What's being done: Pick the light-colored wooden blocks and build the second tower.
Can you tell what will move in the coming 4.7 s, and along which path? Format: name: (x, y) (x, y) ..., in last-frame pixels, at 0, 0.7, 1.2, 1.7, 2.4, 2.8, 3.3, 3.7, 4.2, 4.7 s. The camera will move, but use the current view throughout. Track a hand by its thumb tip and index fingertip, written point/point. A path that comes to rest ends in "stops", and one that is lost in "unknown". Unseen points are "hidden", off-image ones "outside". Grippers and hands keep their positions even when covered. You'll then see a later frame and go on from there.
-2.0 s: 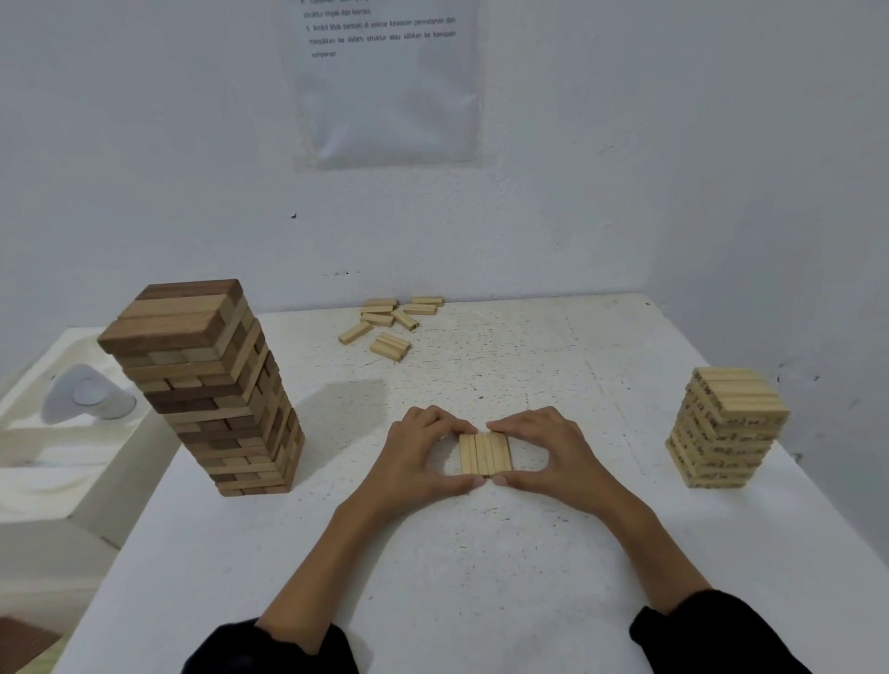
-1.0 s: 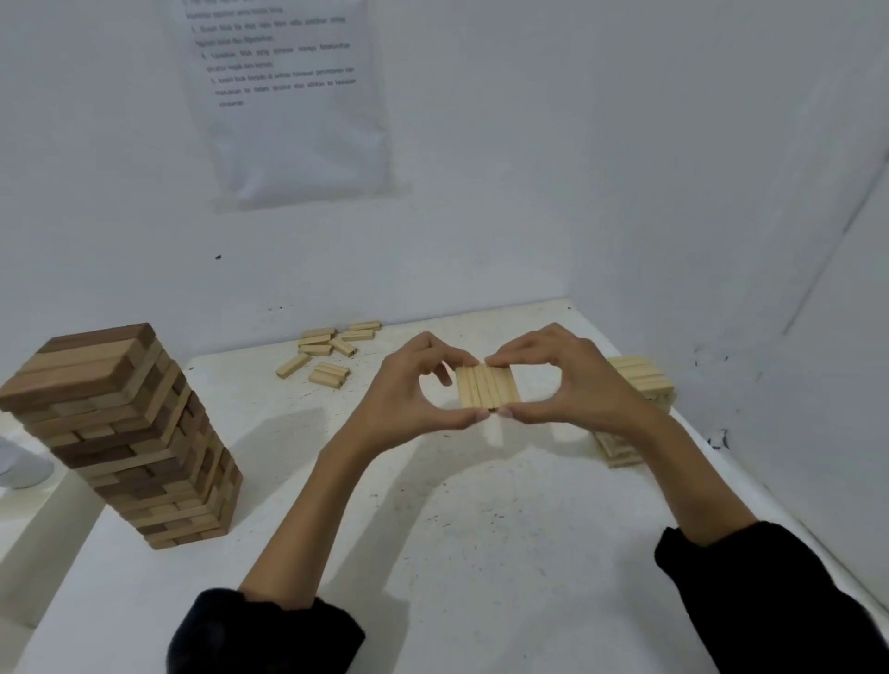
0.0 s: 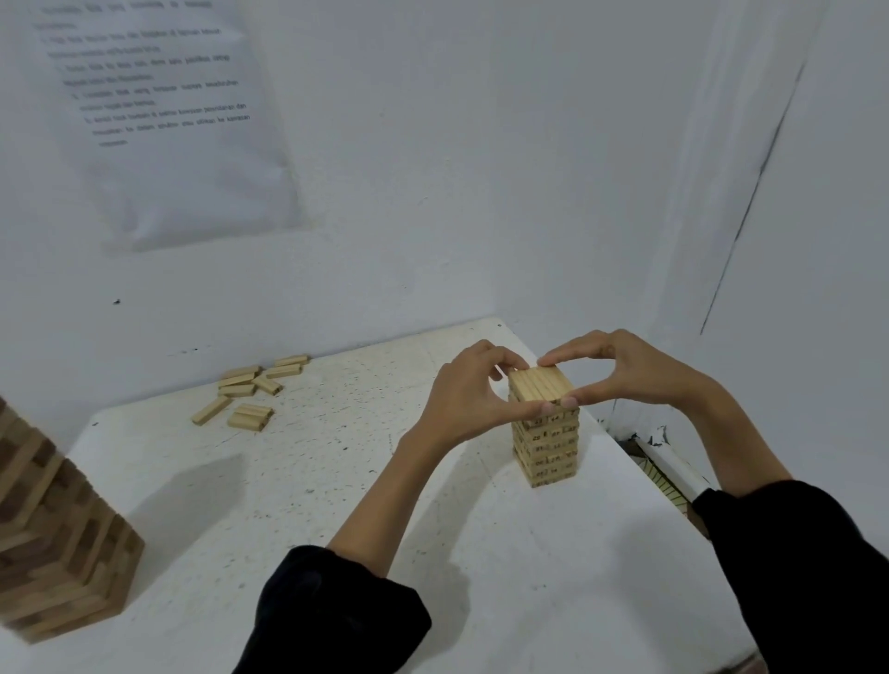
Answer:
light wooden block: (292, 360) (292, 360) (292, 360) (292, 360) (299, 365) (303, 367) (300, 381) (318, 384) (366, 423) (381, 468)
light wooden block: (283, 370) (283, 370) (283, 370) (283, 370) (285, 376) (285, 373) (287, 373) (299, 380) (345, 416) (355, 463)
light wooden block: (253, 411) (253, 411) (253, 411) (253, 411) (259, 413) (260, 413) (260, 413) (258, 408) (299, 415) (326, 481)
left hand: (562, 407)/(532, 370) (462, 362)/(457, 346) (304, 423)/(305, 410) (279, 416)/(235, 394) (278, 403)/(240, 387) (279, 402)/(240, 388) (279, 403)/(241, 387) (276, 401)/(243, 381) (321, 423)/(296, 385) (357, 499)/(332, 439)
right hand: (561, 404)/(536, 362) (480, 364)/(467, 328) (336, 434)/(327, 410) (317, 417)/(311, 391) (288, 384)/(294, 369) (282, 391)/(293, 360) (283, 384)/(289, 359) (303, 386)/(307, 374) (347, 420)/(355, 408) (361, 459)/(371, 451)

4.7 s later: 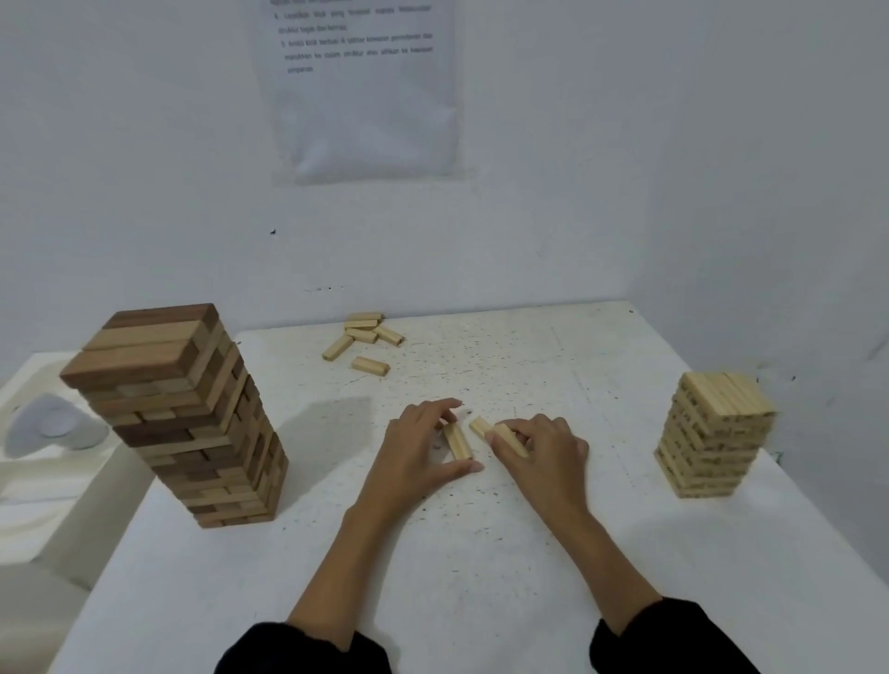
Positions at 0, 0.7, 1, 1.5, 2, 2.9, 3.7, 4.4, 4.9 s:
light wooden block: (510, 439) (503, 429) (504, 430) (503, 431) (478, 432) (478, 431) (500, 416) (733, 361) (721, 369)
light wooden block: (483, 429) (490, 433) (490, 433) (488, 434) (475, 443) (480, 444) (504, 432) (743, 374) (731, 383)
light wooden block: (456, 441) (472, 438) (474, 435) (478, 447) (482, 460) (482, 461) (508, 447) (754, 388) (743, 396)
left hand: (487, 466)/(465, 401) (498, 461)/(475, 402) (496, 457)/(473, 398) (532, 438)/(471, 399) (476, 469)/(478, 388) (484, 488)/(451, 409) (499, 461)/(486, 408) (743, 401)/(706, 348) (736, 407)/(694, 360)
right hand: (491, 427)/(498, 419) (508, 420)/(506, 408) (512, 414)/(506, 412) (548, 408)/(535, 402) (524, 430)/(518, 413) (502, 478)/(506, 405) (514, 458)/(506, 401) (776, 408)/(745, 351) (759, 413)/(727, 357)

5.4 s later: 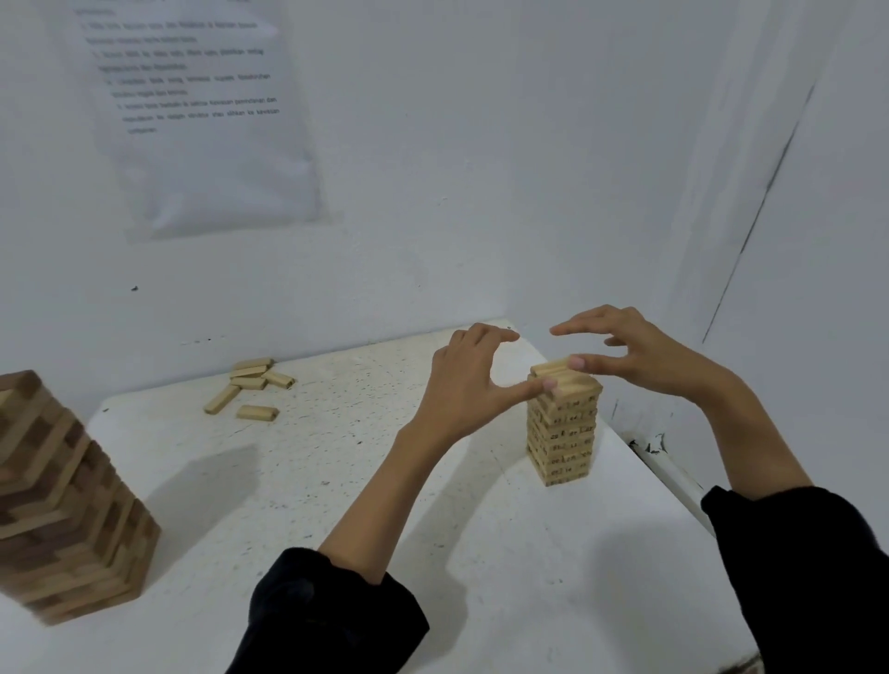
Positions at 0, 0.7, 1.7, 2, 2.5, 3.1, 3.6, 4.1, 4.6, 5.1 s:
light wooden block: (257, 413) hidden (265, 399) (267, 398) (254, 403) (307, 407) (362, 440) (380, 462) (381, 465) (367, 469)
light wooden block: (221, 399) (221, 399) (223, 389) (224, 389) (223, 388) (240, 404) (265, 413) (294, 468) (323, 489) (348, 477)
light wooden block: (279, 378) (279, 378) (279, 378) (275, 381) (270, 379) (321, 390) (381, 417) (402, 442) (402, 453) (382, 467)
left hand: (559, 380)/(520, 332) (304, 408)/(295, 392) (229, 404)/(226, 385) (231, 403)/(226, 385) (222, 405)/(221, 387) (238, 406)/(235, 394) (270, 413)/(261, 407) (305, 460)/(304, 440) (332, 506)/(322, 466) (356, 490)/(350, 458)
right hand: (567, 359)/(546, 327) (339, 429)/(338, 394) (274, 402)/(276, 390) (274, 401)/(279, 391) (262, 401)/(263, 390) (313, 414)/(320, 399) (370, 458)/(373, 441) (382, 483)/(395, 472) (423, 464)/(404, 447) (404, 470)/(380, 463)

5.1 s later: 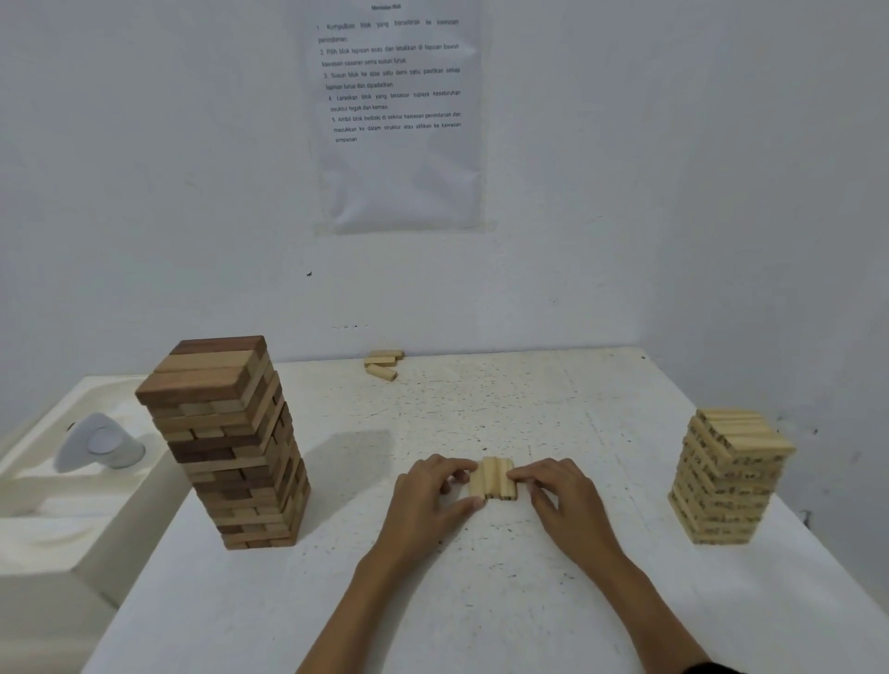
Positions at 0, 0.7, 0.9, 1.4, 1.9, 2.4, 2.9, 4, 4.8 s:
light wooden block: (492, 477) (500, 476) (495, 476) (499, 477) (499, 478) (500, 479) (506, 492) (758, 412) (571, 456)
light wooden block: (476, 481) (511, 488) (502, 490) (503, 491) (502, 492) (502, 492) (508, 507) (763, 426) (572, 471)
light wooden block: (507, 478) (489, 466) (487, 463) (495, 464) (495, 465) (495, 466) (501, 479) (747, 398) (563, 441)
left hand: (484, 496)/(480, 463) (510, 492)/(491, 421) (515, 503)/(468, 426) (510, 510)/(470, 439) (499, 505)/(466, 443) (511, 518)/(474, 440) (504, 520)/(494, 470) (761, 439)/(724, 390) (571, 488)/(556, 441)
right hand: (529, 487)/(508, 475) (564, 475)/(537, 451) (526, 482)/(533, 445) (532, 505)/(519, 449) (527, 490)/(517, 457) (507, 522)/(506, 438) (511, 519)/(502, 468) (789, 442)/(748, 388) (577, 481)/(561, 427)

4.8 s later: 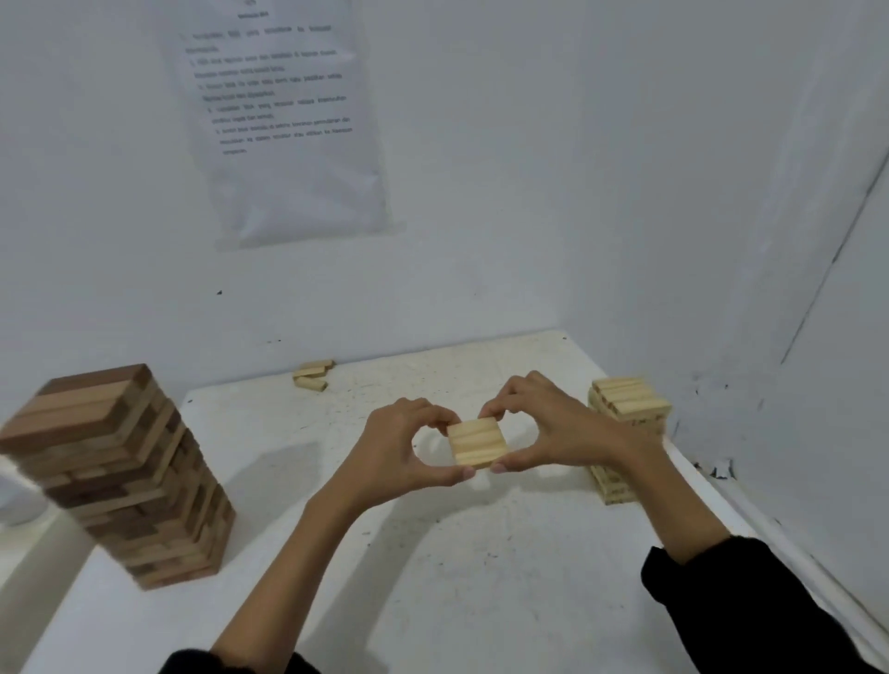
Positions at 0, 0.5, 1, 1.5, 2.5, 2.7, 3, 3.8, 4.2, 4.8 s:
light wooden block: (478, 442) (445, 498) (448, 503) (448, 506) (448, 458) (484, 413) (586, 364) (626, 384) (631, 389) (631, 389)
light wooden block: (482, 456) (452, 510) (458, 517) (467, 511) (464, 455) (502, 411) (604, 362) (641, 382) (655, 385) (655, 385)
light wooden block: (472, 428) (438, 484) (440, 489) (432, 502) (432, 461) (467, 416) (567, 365) (609, 384) (611, 391) (611, 391)
left hand: (476, 472)/(467, 430) (446, 532)/(433, 481) (422, 485)/(437, 478) (446, 533)/(442, 463) (450, 486)/(445, 438) (494, 448)/(478, 397) (598, 387)/(576, 344) (648, 402)/(617, 358) (594, 334)/(582, 328) (394, 433)/(398, 417)
right hand: (486, 465)/(471, 415) (458, 519)/(439, 456) (475, 510)/(476, 502) (459, 558)/(452, 479) (456, 482)/(441, 433) (494, 441)/(475, 387) (599, 394)/(576, 343) (645, 408)/(617, 360) (614, 367)/(591, 325) (426, 444)/(420, 414)

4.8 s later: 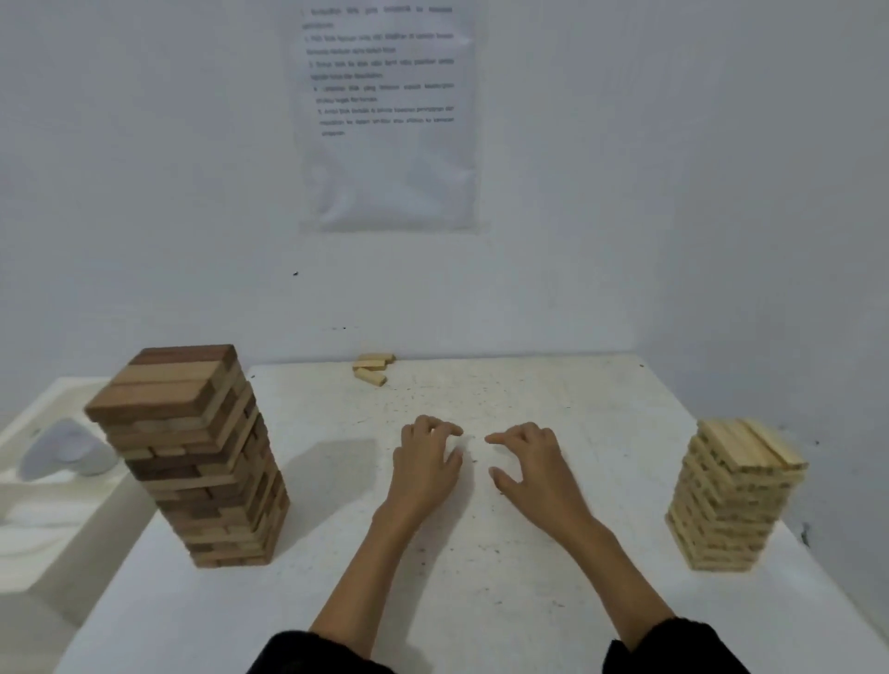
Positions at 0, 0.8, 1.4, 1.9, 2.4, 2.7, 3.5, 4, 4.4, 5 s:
light wooden block: (369, 377) (369, 377) (367, 377) (358, 379) (359, 381) (357, 381) (399, 407) (446, 503) (444, 495) (451, 491)
light wooden block: (369, 364) (369, 364) (369, 364) (369, 364) (370, 368) (384, 355) (457, 418) (467, 482) (467, 487) (468, 490)
light wooden block: (378, 357) (378, 357) (388, 362) (394, 369) (399, 376) (410, 367) (486, 442) (496, 506) (515, 517) (484, 490)
left hand: (456, 444)/(460, 427) (385, 394)/(361, 373) (377, 414)/(386, 377) (367, 403)/(368, 386) (366, 402)/(360, 378) (381, 401)/(381, 388) (407, 409)/(416, 401) (446, 486)/(449, 471) (480, 514)/(454, 441) (476, 518)/(464, 448)
right hand: (490, 463)/(485, 428) (405, 400)/(396, 375) (398, 369)/(398, 370) (395, 365)/(373, 349) (378, 376)/(381, 366) (394, 365)/(394, 355) (470, 435)/(473, 425) (465, 505)/(482, 495) (507, 487)/(501, 474) (503, 484)/(487, 471)

